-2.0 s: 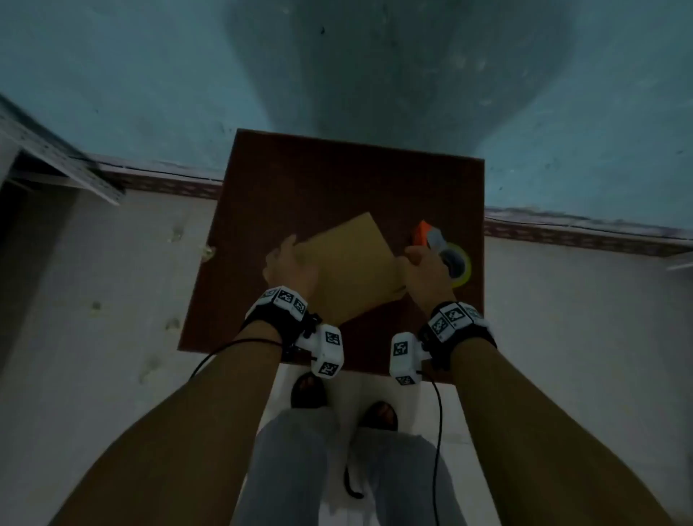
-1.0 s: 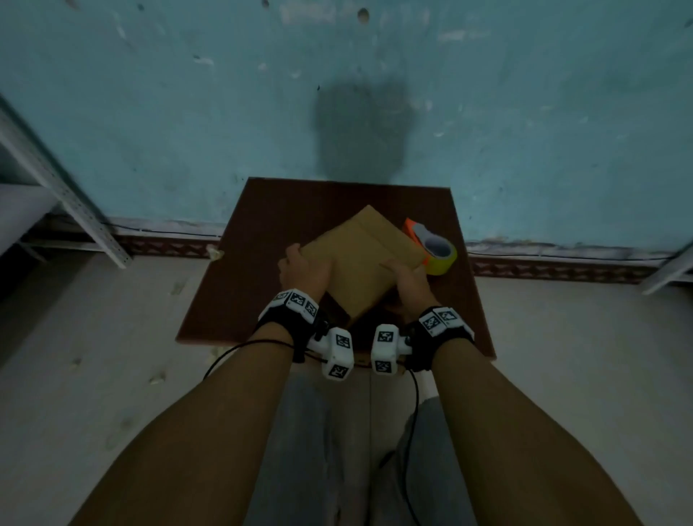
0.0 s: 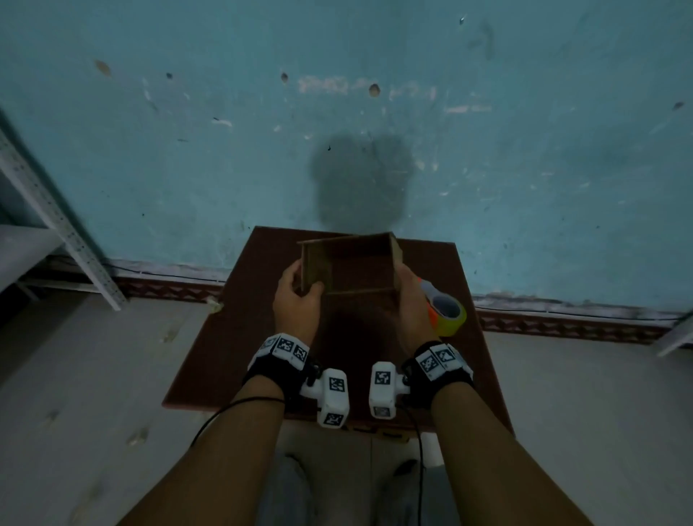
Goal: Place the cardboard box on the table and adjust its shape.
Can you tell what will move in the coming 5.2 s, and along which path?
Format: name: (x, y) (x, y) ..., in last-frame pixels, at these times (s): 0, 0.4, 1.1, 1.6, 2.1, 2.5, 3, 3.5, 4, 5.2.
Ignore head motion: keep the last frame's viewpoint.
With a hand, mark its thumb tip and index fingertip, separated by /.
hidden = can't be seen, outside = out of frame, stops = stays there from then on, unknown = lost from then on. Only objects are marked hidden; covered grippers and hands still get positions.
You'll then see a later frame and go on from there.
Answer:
brown cardboard box: (350, 265) (338, 266) (331, 262) (335, 264) (332, 272) (328, 269) (337, 273) (337, 271) (336, 267) (344, 274)
left hand: (319, 284)/(304, 259) (311, 282)/(298, 264) (303, 274)/(297, 266) (297, 273)/(301, 276) (305, 279)/(295, 271) (302, 281)/(291, 266) (312, 279)/(304, 261) (313, 267)/(305, 256) (299, 257)/(300, 256) (341, 298)/(318, 249)
right hand: (390, 263)/(382, 271) (372, 271)/(375, 266) (370, 272)/(370, 257) (374, 270)/(377, 260) (367, 266)/(364, 266) (360, 266)/(367, 256) (355, 279)/(375, 262) (375, 274)/(378, 260) (379, 273)/(375, 261) (385, 271)/(378, 273)

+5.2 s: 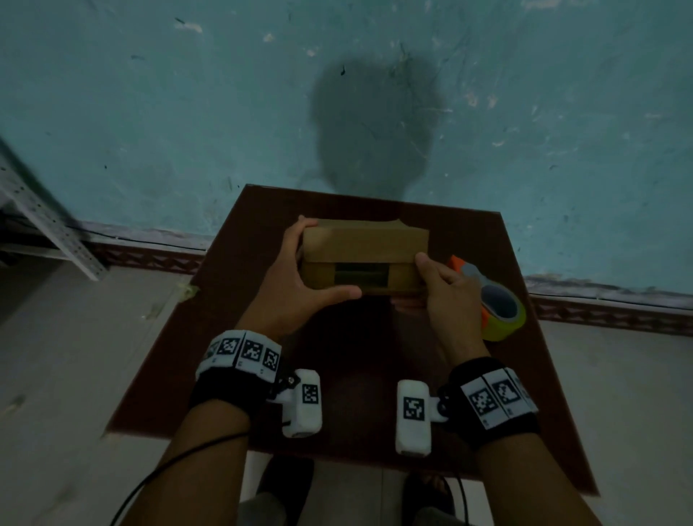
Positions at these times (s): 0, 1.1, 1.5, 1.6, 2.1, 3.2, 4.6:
brown cardboard box: (364, 257) (404, 222) (401, 247) (397, 244) (386, 249) (378, 271) (385, 270)
left hand: (359, 295)/(324, 218) (403, 293)/(422, 263) (388, 257)/(368, 212) (386, 257)/(377, 228) (352, 247)/(323, 207) (327, 234)/(350, 249) (335, 229)/(342, 281)
right hand: (424, 254)/(411, 256) (448, 257)/(402, 258) (448, 250)/(413, 254) (446, 248)/(411, 252) (439, 246)/(415, 255) (428, 244)/(413, 246) (438, 243)/(422, 247)

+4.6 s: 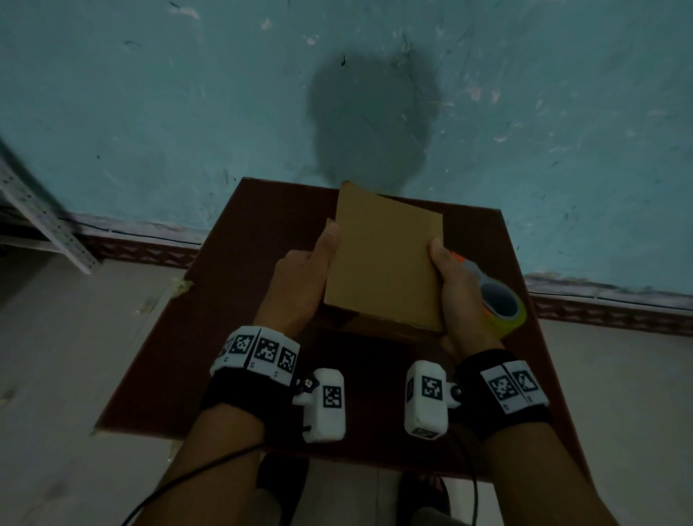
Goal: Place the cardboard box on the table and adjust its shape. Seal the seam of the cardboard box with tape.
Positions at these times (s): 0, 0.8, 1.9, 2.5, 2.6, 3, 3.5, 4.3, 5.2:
brown cardboard box: (384, 266) (383, 299) (378, 308) (375, 306) (375, 307) (377, 307) (371, 307) (364, 314) (364, 314)
orange tape dispenser with tape roll: (493, 297) (493, 297) (493, 297) (485, 290) (476, 284) (457, 215) (386, 252) (368, 261) (358, 265)
left hand: (334, 223)/(340, 277) (360, 263)/(362, 296) (366, 269)/(355, 251) (364, 272)/(330, 265) (364, 272)/(330, 269) (364, 272)/(330, 274) (347, 273)/(333, 272) (307, 232)/(322, 235) (278, 238)/(286, 237)
right hand: (439, 239)/(422, 244) (392, 257)/(416, 241) (423, 275)/(429, 253) (459, 305)/(475, 310) (453, 292)/(466, 305) (474, 222)/(461, 224) (405, 235)/(411, 263) (383, 236)/(393, 260) (372, 241)/(386, 265)

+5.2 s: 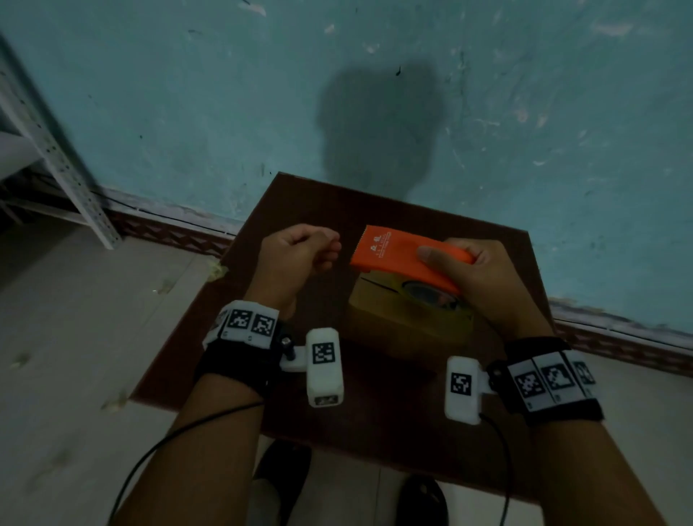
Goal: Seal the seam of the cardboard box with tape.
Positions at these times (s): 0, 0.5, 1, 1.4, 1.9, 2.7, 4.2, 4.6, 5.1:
brown cardboard box: (409, 320) (409, 320) (411, 317) (401, 311) (393, 309) (410, 307) (399, 309) stops
orange tape dispenser with tape roll: (417, 269) (419, 268) (423, 267) (434, 261) (481, 288) (495, 278) (501, 276) (466, 262) (466, 274)
left hand: (328, 235)/(335, 235) (345, 297)/(355, 246) (381, 274)/(376, 263) (393, 263)/(380, 229) (445, 314)/(419, 232) (438, 334)/(409, 217) (445, 329)/(411, 233) (429, 319)/(378, 193) (435, 318)/(413, 239)
right hand: (426, 248)/(434, 273) (429, 245)/(435, 271) (438, 247)/(440, 272) (459, 241)/(454, 274) (502, 269)/(478, 285) (514, 248)/(497, 270) (509, 241)/(504, 272) (452, 223)/(473, 256) (421, 233)/(482, 254)

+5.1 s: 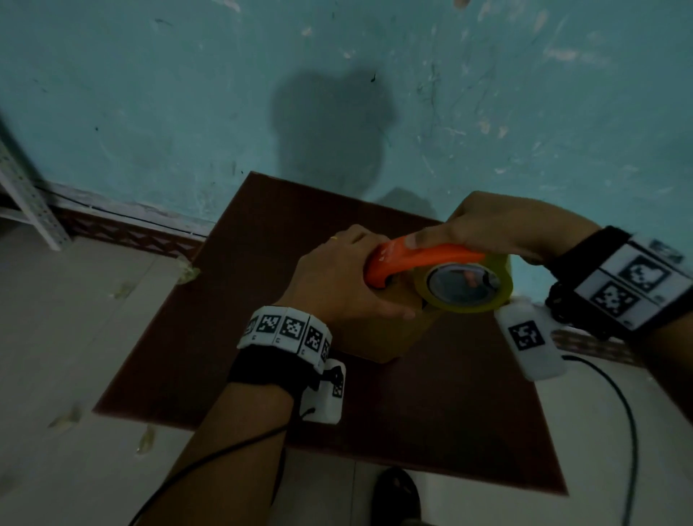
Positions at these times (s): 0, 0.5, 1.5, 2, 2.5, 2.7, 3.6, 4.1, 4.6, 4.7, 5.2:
brown cardboard box: (381, 312) (380, 310) (382, 310) (381, 311) (391, 303) (390, 302) (375, 304) (371, 301) (377, 299) stops
orange tape dispenser with tape roll: (444, 272) (450, 267) (455, 271) (474, 280) (577, 283) (517, 250) (472, 285) (483, 280) (487, 269) (485, 267) (483, 260)
left hand: (413, 315)/(390, 240) (438, 300)/(393, 247) (434, 296)/(397, 248) (432, 298)/(399, 242) (431, 297)/(397, 238) (431, 301)/(388, 231) (434, 311)/(396, 227) (423, 309)/(409, 242) (427, 303)/(398, 218) (426, 305)/(400, 220) (433, 306)/(387, 214)
right hand: (401, 234)/(456, 255) (392, 239)/(436, 254) (397, 237)/(448, 251) (419, 250)/(477, 263) (537, 244)/(573, 278) (486, 207)/(524, 243) (427, 250)/(476, 270) (448, 245)/(485, 274) (459, 231)/(493, 263) (457, 226)/(495, 260) (467, 217)/(477, 258)

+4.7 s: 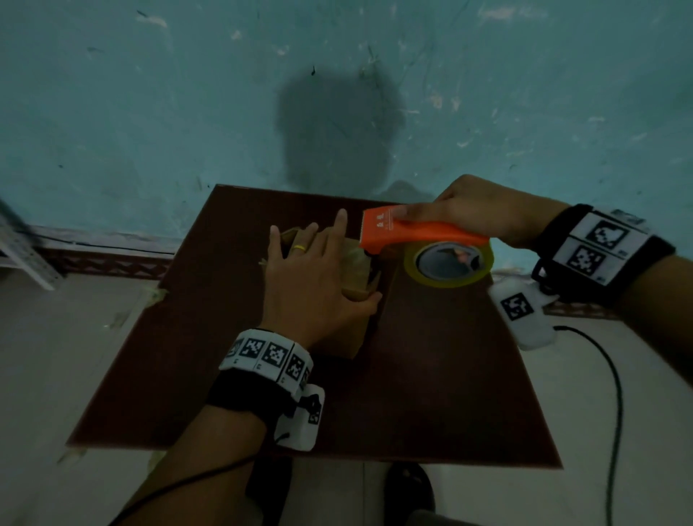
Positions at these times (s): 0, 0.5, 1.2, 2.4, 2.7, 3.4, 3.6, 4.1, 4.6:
brown cardboard box: (331, 295) (333, 293) (330, 292) (340, 289) (332, 283) (381, 303) stops
orange tape dispenser with tape roll: (430, 245) (429, 239) (433, 257) (554, 279) (571, 224) (464, 224) (455, 220) (389, 215) (393, 194)
left hand: (382, 293)/(344, 210) (387, 293)/(329, 207) (382, 288)/(346, 225) (386, 292)/(364, 225) (383, 286)/(355, 210) (366, 305)/(350, 262) (367, 306)/(350, 261) (373, 308)/(358, 264) (367, 298)/(356, 263)
right hand: (393, 207)/(442, 236) (401, 197)/(427, 238) (393, 220)/(438, 250) (527, 243)/(545, 277) (548, 182)/(553, 226) (421, 180)/(460, 217) (413, 179)/(459, 218) (341, 178)/(415, 199) (336, 158)/(410, 173)

